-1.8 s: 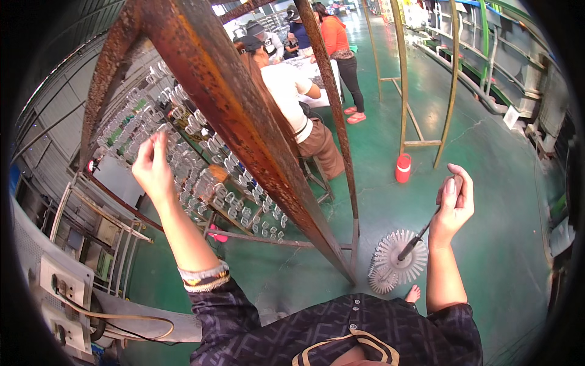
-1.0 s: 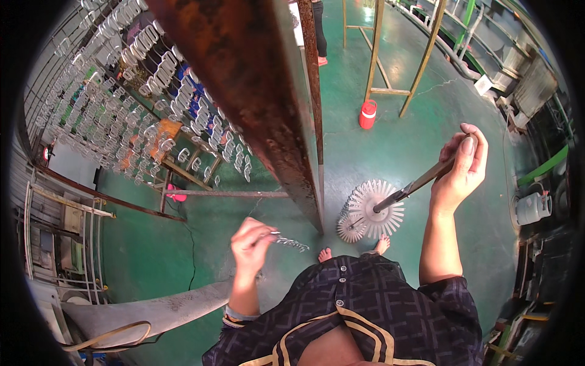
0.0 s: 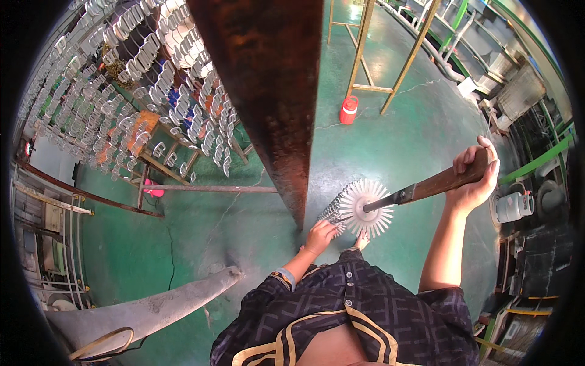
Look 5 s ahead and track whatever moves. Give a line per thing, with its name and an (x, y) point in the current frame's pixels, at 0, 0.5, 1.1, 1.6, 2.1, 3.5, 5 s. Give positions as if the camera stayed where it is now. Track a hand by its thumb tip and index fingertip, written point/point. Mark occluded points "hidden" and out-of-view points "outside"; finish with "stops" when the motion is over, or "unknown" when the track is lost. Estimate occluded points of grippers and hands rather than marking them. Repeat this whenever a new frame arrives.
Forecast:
plating rack with spoked discs and copper hook: (367, 209) (371, 206) (372, 203) (372, 204) (373, 206) (374, 222) (383, 220)
right hand: (499, 161)/(480, 137) (501, 162)/(482, 138) (493, 153)/(478, 132) (485, 148)/(475, 131) (483, 149)/(476, 133) (472, 146)/(471, 133) (465, 137)/(466, 124)

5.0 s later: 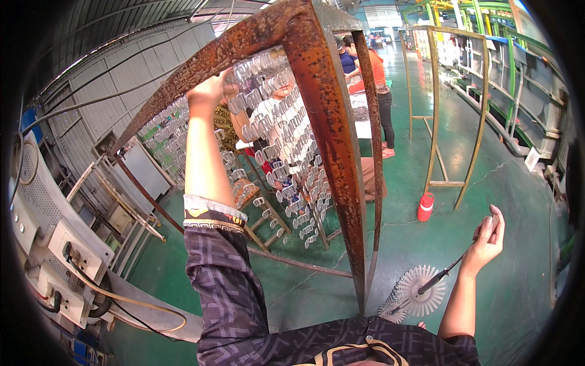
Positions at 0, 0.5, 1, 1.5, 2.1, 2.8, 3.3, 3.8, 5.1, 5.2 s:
plating rack with spoked discs and copper hook: (422, 290) (425, 290) (424, 288) (419, 286) (413, 282) stops
string of metal buckles: (247, 174) (249, 188) (285, 236) (325, 295) (380, 303) (393, 296) (394, 295) (396, 294) (396, 289) (396, 289)
left hand: (231, 68)/(224, 64) (228, 89)/(222, 90) (260, 197)/(258, 199) (310, 277)/(310, 273) (370, 309)/(371, 305) (390, 309)/(391, 305) (391, 309)/(392, 305) (391, 309)/(393, 306) (396, 304)/(395, 302) (396, 305)/(395, 303)
right hand: (490, 217)/(493, 206) (487, 219)/(492, 210) (477, 226)/(489, 215) (465, 232)/(470, 236) (489, 220)/(489, 224) (503, 210)/(499, 216) (507, 207)/(499, 215) (501, 204)/(497, 207) (499, 200)/(497, 202) unknown

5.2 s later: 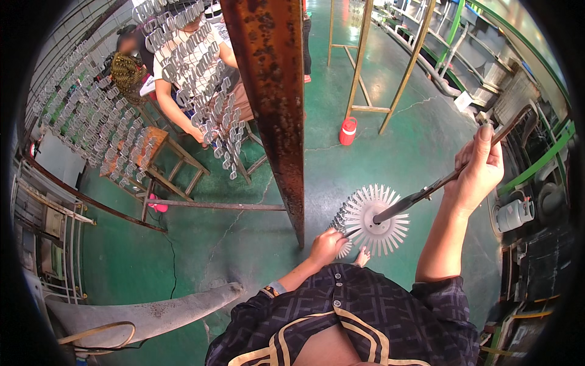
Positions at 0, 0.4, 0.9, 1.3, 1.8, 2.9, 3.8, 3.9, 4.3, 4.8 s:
plating rack with spoked discs and copper hook: (378, 219) (378, 220) (378, 221) (377, 224) (381, 221) (389, 220) (383, 218) (384, 216) (404, 195) (443, 143)
string of metal buckles: hidden hidden hidden hidden hidden (170, 99) (216, 212) (234, 226) (282, 253) (351, 236)
left hand: (345, 240)/(343, 238) (344, 239)/(342, 236) (347, 241)/(344, 236) (316, 261)/(317, 250) outside unknown

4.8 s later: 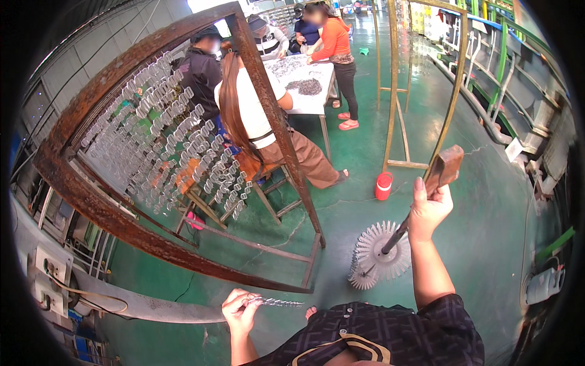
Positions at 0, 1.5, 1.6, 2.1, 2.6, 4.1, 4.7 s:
plating rack with spoked discs and copper hook: (386, 250) (395, 111) (395, 108) (386, 101) (379, 114) (344, 107) (328, 101)
string of metal buckles: (279, 303) (343, 184) (346, 185) (360, 178) (356, 179) (333, 162) (325, 149)
left hand: (261, 300)/(256, 299) (333, 183)/(330, 179) (334, 184)/(331, 181) (348, 180)/(346, 177) (351, 180)/(348, 177) (336, 164)/(332, 162) (327, 154)/(322, 153)
right hand: (419, 177)/(425, 173) (380, 81)/(386, 79) (377, 78)/(382, 77) (369, 70)/(373, 69) (366, 81)/(369, 76) (347, 89)/(353, 90) (332, 88)/(337, 89)

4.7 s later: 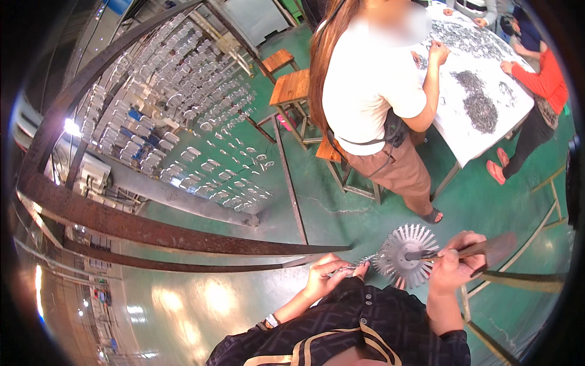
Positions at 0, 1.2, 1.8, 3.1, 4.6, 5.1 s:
plating rack with spoked discs and copper hook: (410, 256) (417, 261) (412, 260) (411, 263) (430, 279) (417, 272)
string of metal buckles: (360, 263) (369, 279) (379, 262) hidden hidden (384, 257)
left hand: (349, 272)/(348, 265) (356, 275)/(351, 273) (374, 265)/(371, 261) (388, 268)/(385, 265) (373, 266)/(371, 262) (385, 271)/(383, 267)
right hand: (444, 251)/(463, 244) (415, 213)/(430, 191) (436, 197)/(445, 184) (444, 190)/(446, 198) (421, 203)/(437, 190) (430, 199)/(444, 197)

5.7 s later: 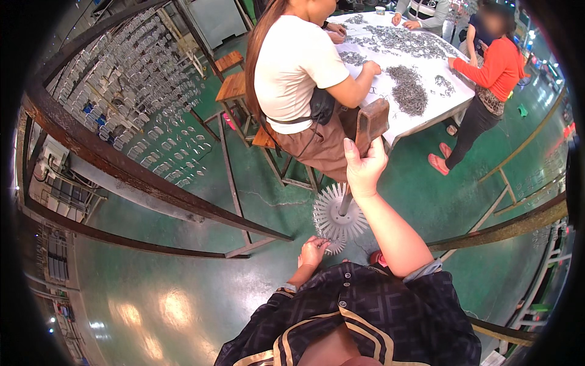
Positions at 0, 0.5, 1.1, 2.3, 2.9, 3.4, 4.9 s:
plating rack with spoked discs and copper hook: (343, 211) (333, 216) (304, 233) (260, 255) (261, 253) (256, 260) (237, 253)
string of metal buckles: hidden hidden hidden (119, 134) (115, 155) (125, 146) (152, 225)
left hand: (328, 244)/(325, 240) (326, 247)/(321, 243) (154, 211)/(153, 206) (75, 78)/(77, 75) (65, 93)/(68, 91) (73, 78)/(75, 77) (127, 208)/(127, 206)
right hand: (342, 140)/(358, 136) (335, 150)/(349, 150) (327, 168)/(339, 165) (298, 201)/(308, 199) (297, 194)/(307, 195) (292, 204)/(301, 205) (270, 223)/(275, 220)

